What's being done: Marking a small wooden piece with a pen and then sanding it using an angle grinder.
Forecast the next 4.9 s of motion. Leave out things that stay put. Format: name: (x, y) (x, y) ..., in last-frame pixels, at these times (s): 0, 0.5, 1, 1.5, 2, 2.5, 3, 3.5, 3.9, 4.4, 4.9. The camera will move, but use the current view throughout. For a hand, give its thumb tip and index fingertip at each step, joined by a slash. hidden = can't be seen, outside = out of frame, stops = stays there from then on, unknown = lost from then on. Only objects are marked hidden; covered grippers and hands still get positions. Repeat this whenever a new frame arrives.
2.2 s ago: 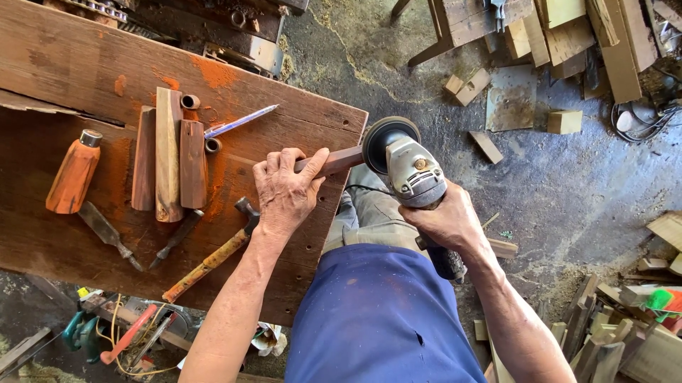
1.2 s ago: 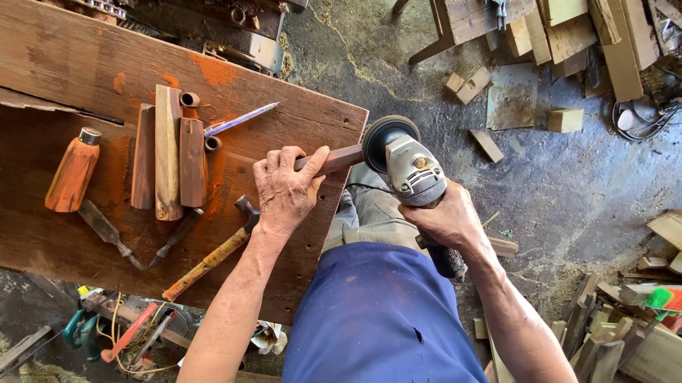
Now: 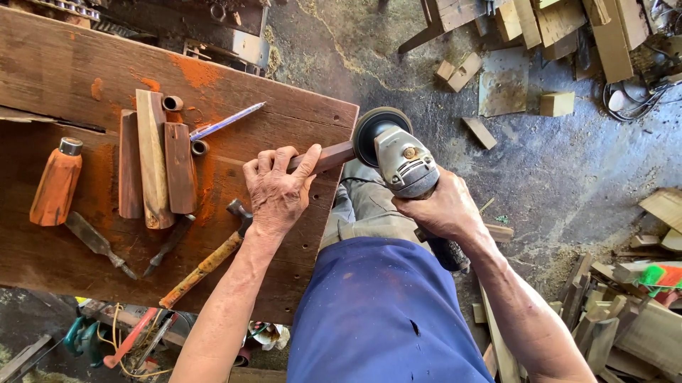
angle grinder with sanding disc: (407, 169) (452, 165) (481, 189) (454, 188) (403, 174) (400, 176) (399, 174) stops
small faceted dark wooden piece: (321, 159) (321, 161) (309, 202) (319, 165) stops
left hand: (312, 174)/(318, 152) (313, 174)/(312, 151) (307, 213)/(300, 188) (316, 183)/(310, 157) (316, 178)/(310, 152) stops
right hand: (387, 207)/(406, 186) (427, 204)/(437, 187) (460, 215)/(462, 209) (431, 228)/(441, 209) (386, 218)/(399, 194) (382, 219)/(396, 195) (381, 216)/(397, 192) (382, 213)/(399, 190) (387, 213)/(402, 189) (386, 215)/(398, 191) (384, 213)/(396, 192)

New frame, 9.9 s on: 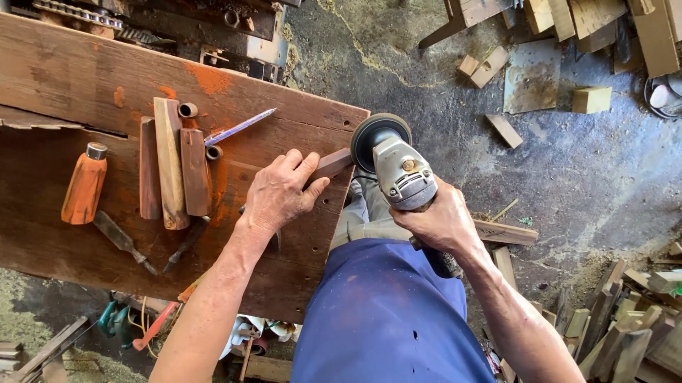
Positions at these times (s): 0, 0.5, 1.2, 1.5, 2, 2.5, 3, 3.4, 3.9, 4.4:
angle grinder with sanding disc: (404, 177) (403, 175) (396, 177) (439, 169) (401, 177) (393, 177) (393, 176) (391, 176) (396, 169) (404, 173)
left hand: (327, 180)/(316, 158) (327, 180)/(316, 158) (322, 175)/(311, 152) (317, 186)/(309, 155) (316, 176)/(306, 158) (317, 177)/(305, 160) (317, 178)/(305, 159) (316, 178)/(306, 159) (316, 181)/(305, 160) (314, 175)/(303, 158)
right hand: (384, 219)/(402, 198) (378, 219)/(400, 196) (377, 216)/(398, 191) (410, 218)/(426, 201) (384, 222)/(397, 199) (378, 218)/(395, 196) (377, 219)/(395, 197) (372, 218)/(392, 195) (378, 212)/(393, 190) (385, 216)/(399, 195)

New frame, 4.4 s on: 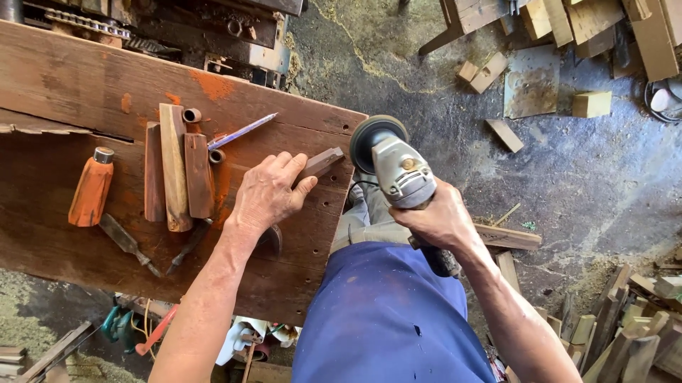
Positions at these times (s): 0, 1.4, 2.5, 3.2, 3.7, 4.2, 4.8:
angle grinder with sanding disc: (404, 176) (389, 173) (431, 165) (387, 175) stops
right hand: (385, 218)/(399, 197) (374, 212)/(392, 191) (407, 209)/(418, 194) (372, 218)/(388, 195) (369, 219)/(387, 196) (368, 218)/(387, 196) (367, 212)/(388, 190)

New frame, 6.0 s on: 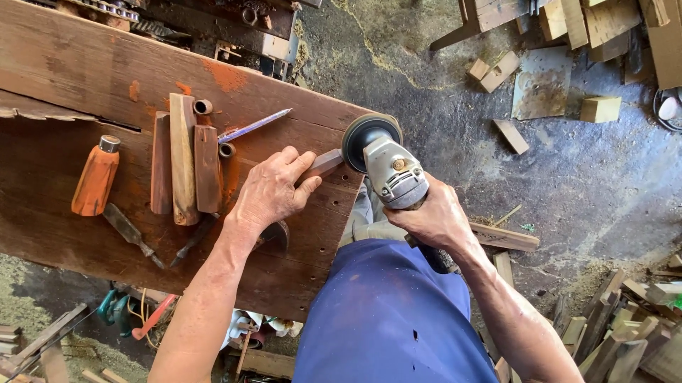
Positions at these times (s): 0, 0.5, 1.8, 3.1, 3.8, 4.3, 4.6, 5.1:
angle grinder with sanding disc: (396, 176) (397, 175) (392, 173) (468, 201) (430, 198) (404, 185) (403, 184) (399, 185)
small faceted dark wooden piece: (318, 166) (317, 166) (316, 166) (318, 208) (324, 171) stops
left hand: (318, 179)/(314, 159) (318, 179)/(314, 159) (318, 179)/(314, 158) (322, 218)/(320, 194) (321, 186)/(318, 160) (320, 184)/(316, 161) (320, 183)/(316, 160) (314, 184)/(315, 158)
right hand: (375, 221)/(394, 197) (379, 218)/(397, 194) (373, 217)/(390, 193) (443, 237)/(455, 221) (407, 237)/(424, 214) (381, 228)/(402, 201) (382, 226)/(403, 199) (374, 225)/(399, 198)

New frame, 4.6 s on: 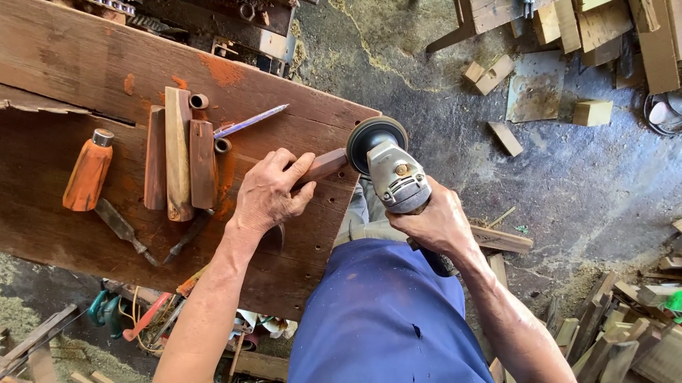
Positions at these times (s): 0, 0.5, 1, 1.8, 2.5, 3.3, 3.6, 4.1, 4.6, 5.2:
angle grinder with sanding disc: (399, 181) (394, 182) (392, 176) (392, 178) (393, 177) (402, 180) (389, 180) (386, 179) (401, 180) (385, 181)
left hand: (316, 180)/(311, 157) (309, 181)/(310, 155) (312, 181)/(309, 159) (309, 179)/(306, 159) (308, 182)/(307, 157) (304, 181)/(315, 154) (303, 180)/(316, 154) (299, 175)/(316, 155) (309, 181)/(316, 152) (307, 178)/(315, 151)

